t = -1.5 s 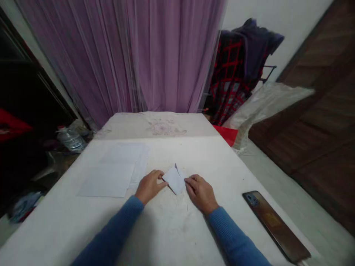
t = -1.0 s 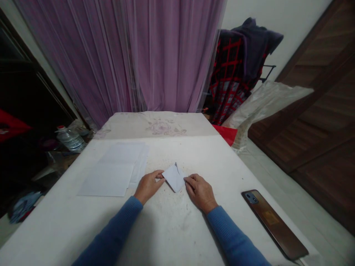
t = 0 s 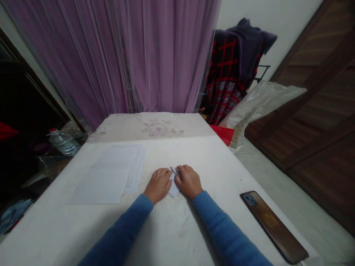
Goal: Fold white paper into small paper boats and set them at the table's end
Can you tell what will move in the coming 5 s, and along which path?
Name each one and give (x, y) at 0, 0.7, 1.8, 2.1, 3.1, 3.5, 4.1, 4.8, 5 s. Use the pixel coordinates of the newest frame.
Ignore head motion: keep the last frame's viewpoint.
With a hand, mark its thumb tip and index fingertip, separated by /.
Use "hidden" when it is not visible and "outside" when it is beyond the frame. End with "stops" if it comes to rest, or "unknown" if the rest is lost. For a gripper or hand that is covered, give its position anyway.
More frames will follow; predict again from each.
left hand: (170, 180)/(175, 172) (169, 181)/(174, 172) (175, 194)/(174, 173) (174, 193)/(173, 173) (166, 179)/(168, 168) (163, 182)/(166, 170) (163, 185)/(170, 174) (160, 183)/(162, 183) (160, 184)/(161, 186)
right hand: (178, 175)/(177, 170) (178, 171)/(178, 173) (181, 193)/(178, 178) (186, 191)/(183, 180) (182, 184)/(182, 178) (187, 181)/(181, 182) (187, 181)/(179, 174) (186, 180)/(180, 180) (186, 180)/(181, 181)

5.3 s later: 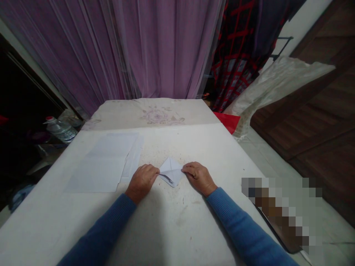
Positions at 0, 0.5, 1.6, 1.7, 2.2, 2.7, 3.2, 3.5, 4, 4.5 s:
left hand: (158, 173)/(159, 175) (157, 172)/(158, 174) (166, 178)/(173, 175) (166, 178)/(172, 175) (164, 180)/(173, 176) (155, 184)/(161, 176) (155, 184)/(160, 177) (152, 179)/(155, 177) (161, 176)/(158, 170) (165, 171)/(167, 173)
right hand: (185, 171)/(180, 172) (184, 171)/(179, 172) (181, 173)/(177, 170) (181, 174)/(177, 171) (176, 176)/(177, 171) (176, 178)/(177, 171) (170, 189)/(169, 174) (181, 184)/(179, 173) (182, 175)/(179, 165) (186, 170)/(181, 169)

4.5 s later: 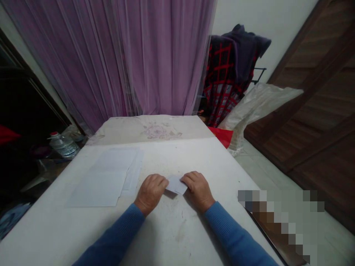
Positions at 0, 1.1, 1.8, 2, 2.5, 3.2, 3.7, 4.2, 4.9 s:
folded white paper boat: (176, 185) (173, 189) (174, 190) (174, 188) (174, 189) (174, 188) (179, 186) (178, 177) (172, 175)
left hand: (164, 184)/(167, 186) (163, 191)/(160, 197) (164, 192)/(170, 185) (167, 195)/(176, 189) (171, 204)/(175, 190) (165, 200)/(167, 194) (173, 191)/(175, 186) (173, 182)/(175, 179) (171, 178)/(171, 173)
right hand: (185, 183)/(180, 182) (183, 189)/(186, 193) (184, 189)/(185, 190) (183, 188)/(185, 190) (178, 197)/(174, 188) (187, 205)/(183, 191) (190, 200)/(185, 200) (178, 178)/(180, 178) (173, 171)/(174, 171)

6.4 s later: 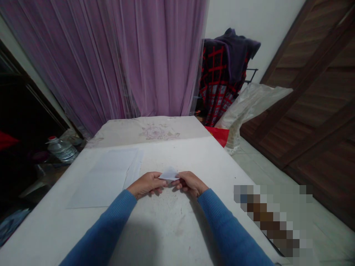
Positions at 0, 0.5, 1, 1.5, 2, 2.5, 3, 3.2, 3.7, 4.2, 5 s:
folded white paper boat: (169, 176) (170, 185) (172, 185) (170, 182) (169, 182) (170, 184) (169, 183) (168, 182) (168, 183) (167, 185) (171, 184)
left hand: (169, 181)/(168, 181) (167, 184)/(163, 189) (173, 195)/(173, 179) (172, 212)/(174, 191) (176, 218)/(175, 195) (172, 216)/(175, 197) (174, 217)/(175, 197) (174, 214)/(174, 194) (173, 216)/(175, 196) (174, 219)/(175, 197) (168, 196)/(168, 182)
right hand: (174, 176)/(172, 180) (174, 179)/(178, 187) (175, 180)/(173, 176) (174, 183)/(170, 174) (173, 182)/(171, 171) (174, 187)/(173, 174) (174, 187)/(171, 176) (174, 189)/(169, 179) (172, 190)/(166, 177) (173, 195)/(166, 182) (173, 218)/(167, 195)

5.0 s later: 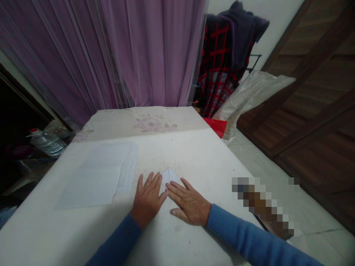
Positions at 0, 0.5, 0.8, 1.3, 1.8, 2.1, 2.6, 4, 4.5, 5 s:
folded white paper boat: (169, 179) (169, 180) (173, 181) (172, 184) (173, 185) (170, 188) (167, 187) (170, 174) (166, 174) (165, 168)
left hand: (166, 191)/(165, 177) (161, 184)/(161, 180) (164, 184)/(166, 178) (162, 187)/(165, 178) (165, 189)/(168, 184) (157, 189)/(165, 187) (155, 188)/(162, 185) (167, 165)/(169, 168) (158, 163)/(160, 164) (145, 161)/(148, 163)
right hand: (172, 214)/(164, 191) (180, 185)/(178, 175) (183, 182)/(180, 178) (184, 183)/(179, 178) (183, 184)/(179, 177) (183, 185)/(178, 182) (176, 190)/(173, 181) (173, 165)/(170, 167) (176, 164)/(174, 166) (183, 164)/(181, 165)

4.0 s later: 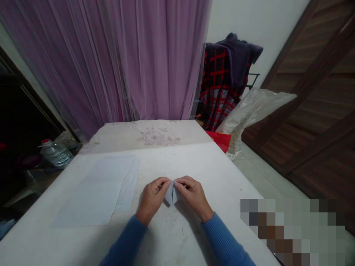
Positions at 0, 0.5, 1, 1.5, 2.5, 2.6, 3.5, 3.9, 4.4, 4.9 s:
folded white paper boat: (172, 193) (168, 192) (167, 185) (167, 186) (173, 191) (173, 190) (169, 193) stops
left hand: (169, 182)/(171, 186) (160, 179)/(162, 181) (147, 177)/(150, 178) (146, 179)/(147, 181) (157, 193)/(167, 188) (159, 197)/(169, 194) (158, 199)/(162, 196) (165, 196)/(164, 195) (162, 191)/(163, 192) (166, 196)/(164, 193)
right hand: (175, 182)/(172, 185) (178, 182)/(176, 184) (186, 182)/(184, 183) (187, 183)/(185, 185) (187, 186)/(187, 188) (187, 186)/(187, 188) (177, 197)/(175, 194) (177, 193)/(175, 192) stops

